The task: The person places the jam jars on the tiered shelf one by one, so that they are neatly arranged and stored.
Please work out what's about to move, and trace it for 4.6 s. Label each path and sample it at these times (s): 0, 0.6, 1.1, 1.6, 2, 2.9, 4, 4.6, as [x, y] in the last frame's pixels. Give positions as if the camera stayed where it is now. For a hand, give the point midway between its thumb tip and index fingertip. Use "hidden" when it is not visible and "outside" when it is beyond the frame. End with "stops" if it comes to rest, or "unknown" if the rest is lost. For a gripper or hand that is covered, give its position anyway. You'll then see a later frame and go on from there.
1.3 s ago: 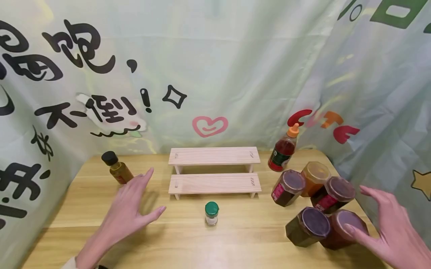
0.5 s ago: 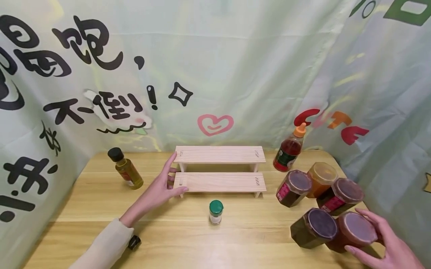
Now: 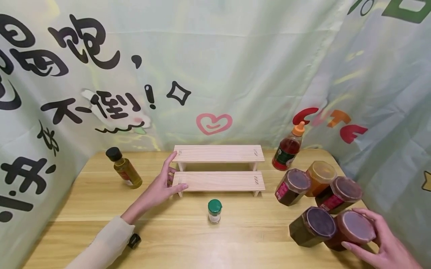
red jam jar: [349, 230] [353, 232] [376, 219] [353, 187] [338, 166] [255, 142] [205, 142] [201, 141]
right hand: [354, 228] [360, 226] [384, 215] unknown

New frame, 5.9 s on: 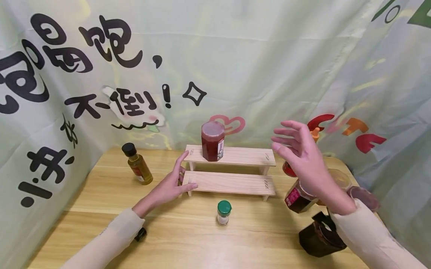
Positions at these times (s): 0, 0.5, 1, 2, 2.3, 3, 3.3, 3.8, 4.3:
dark jam jar: [321, 239] [321, 239] [321, 239] [325, 237] [326, 236] [324, 235] [322, 227] [304, 201] [284, 175]
right hand: [280, 133] [320, 170] [334, 206] [331, 231] [332, 231] [332, 230] [328, 221] [312, 195] [291, 169]

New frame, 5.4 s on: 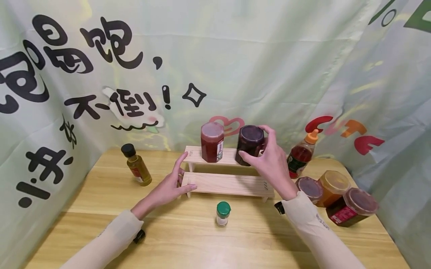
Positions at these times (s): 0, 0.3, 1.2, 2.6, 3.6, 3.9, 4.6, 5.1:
jam jar with pink label: [352, 208] [352, 208] [352, 208] [352, 208] [353, 209] [354, 209] [355, 216] [370, 210]
right hand: [255, 140] [254, 139] [275, 146] [364, 185] [363, 203] [363, 203] [368, 208] [382, 204]

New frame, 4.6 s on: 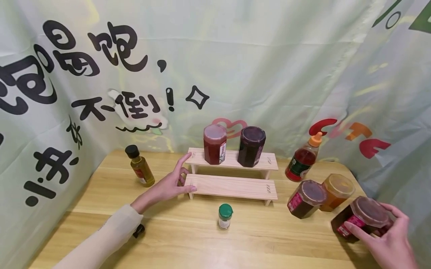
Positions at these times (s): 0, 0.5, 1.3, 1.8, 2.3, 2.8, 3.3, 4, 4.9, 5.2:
jam jar with pink label: [360, 220] [374, 213] [339, 197] [299, 186] [265, 178] [237, 176] [224, 177] [214, 175] [206, 173] [203, 173]
right hand: [374, 213] [388, 208] [351, 192] [308, 181] [272, 173] [242, 172] [229, 173] [221, 172] [213, 181] [211, 181]

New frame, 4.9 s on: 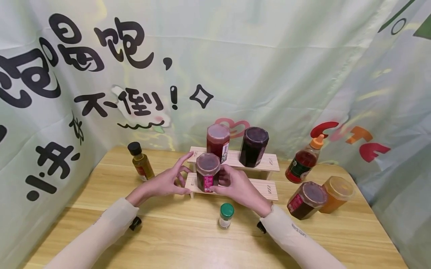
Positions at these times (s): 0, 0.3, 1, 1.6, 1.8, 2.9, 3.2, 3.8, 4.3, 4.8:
right hand: [215, 181] [213, 180] [213, 180] [226, 178] [234, 177] [309, 185] [329, 197] [318, 202] [312, 196] [311, 196]

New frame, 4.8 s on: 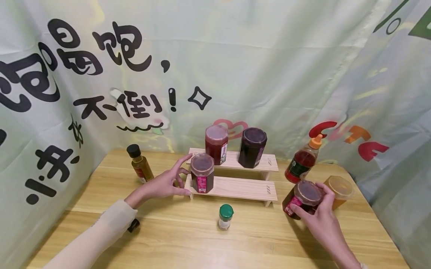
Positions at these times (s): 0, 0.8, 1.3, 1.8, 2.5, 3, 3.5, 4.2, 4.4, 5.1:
jam jar with pink label: [302, 200] [299, 201] [292, 197] [268, 187] [242, 180] [235, 181] [233, 179] [232, 176] stops
right hand: [310, 196] [308, 198] [300, 193] [275, 184] [248, 179] [241, 180] [241, 177] [241, 176] [241, 176] [249, 177]

